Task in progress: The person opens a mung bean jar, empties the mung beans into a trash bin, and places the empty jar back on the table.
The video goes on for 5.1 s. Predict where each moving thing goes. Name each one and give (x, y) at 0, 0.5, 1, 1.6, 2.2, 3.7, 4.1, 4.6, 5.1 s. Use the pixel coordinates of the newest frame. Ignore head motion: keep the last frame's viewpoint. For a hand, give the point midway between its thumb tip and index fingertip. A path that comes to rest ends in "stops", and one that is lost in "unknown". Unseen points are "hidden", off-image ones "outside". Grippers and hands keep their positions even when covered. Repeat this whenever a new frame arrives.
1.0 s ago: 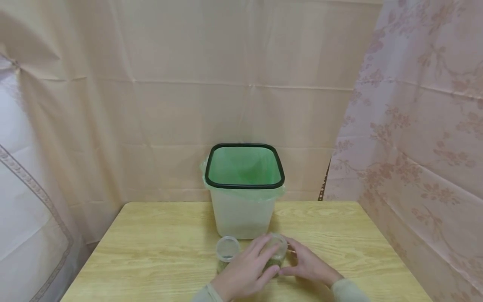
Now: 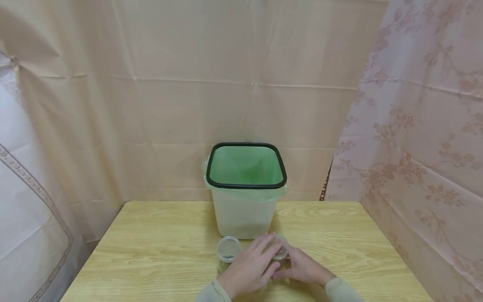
clear round jar lid: (277, 246) (277, 246) (276, 247) (270, 247) (264, 249) (254, 249) (253, 251) (250, 253) (250, 257)
left hand: (281, 253) (280, 252) (279, 253) (273, 254) (267, 254) (257, 252) (254, 252) (252, 254) (254, 259)

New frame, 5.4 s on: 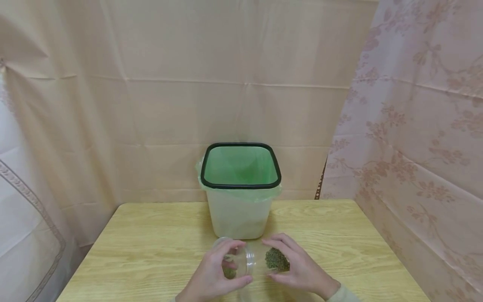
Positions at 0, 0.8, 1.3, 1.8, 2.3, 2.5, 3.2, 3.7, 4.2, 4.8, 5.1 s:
left hand: (250, 260) (255, 266) (253, 265) (254, 265) (254, 267) (254, 266) (254, 269) (254, 271) (255, 266) (251, 252) (250, 250)
right hand: (266, 257) (266, 262) (263, 262) (264, 262) (263, 263) (264, 261) (262, 263) (262, 266) (261, 264) (259, 261) (260, 260)

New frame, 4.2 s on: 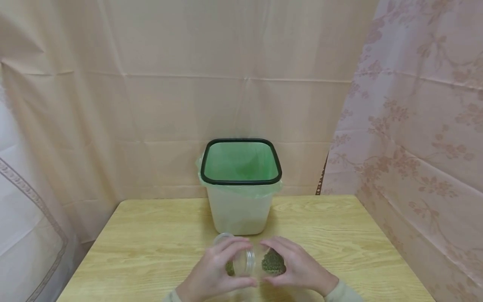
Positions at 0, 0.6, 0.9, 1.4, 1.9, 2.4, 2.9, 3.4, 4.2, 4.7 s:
left hand: (255, 263) (251, 249) (250, 246) (254, 256) (252, 263) (251, 263) (252, 261) (253, 267) (250, 265) (251, 260)

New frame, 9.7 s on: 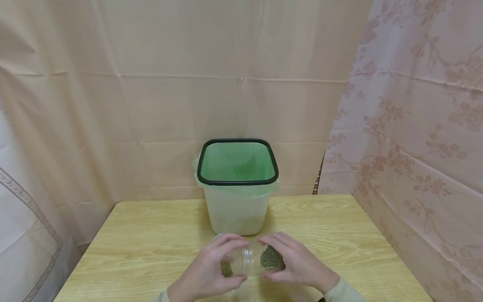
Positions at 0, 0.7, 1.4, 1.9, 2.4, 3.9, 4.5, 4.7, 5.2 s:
clear round jar lid: (241, 260) (241, 261) (242, 259) (241, 258) (240, 259) (222, 245) (207, 240) (202, 241) (195, 249)
left hand: (249, 260) (249, 262) (248, 258) (246, 257) (248, 260) (229, 243) (213, 240) (209, 240) (202, 247)

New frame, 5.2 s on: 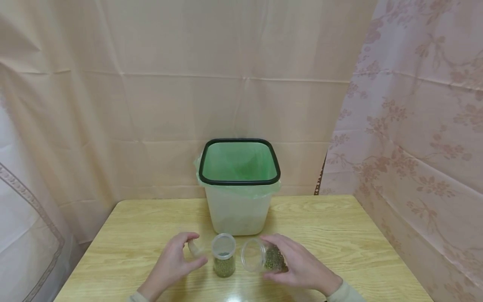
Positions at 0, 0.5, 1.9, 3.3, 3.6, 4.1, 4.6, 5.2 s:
clear plastic jar of mung beans: (266, 257) (267, 257) (268, 257) (269, 254) (270, 251) (271, 248) (272, 244) (273, 243)
clear round jar lid: (196, 249) (189, 251) (189, 259) stops
left hand: (204, 246) (199, 248) (191, 260) (191, 258) (193, 242) (195, 206) (196, 180) (201, 166)
right hand: (262, 256) (263, 256) (264, 256) (265, 253) (267, 250) (269, 247) (271, 244) (271, 242)

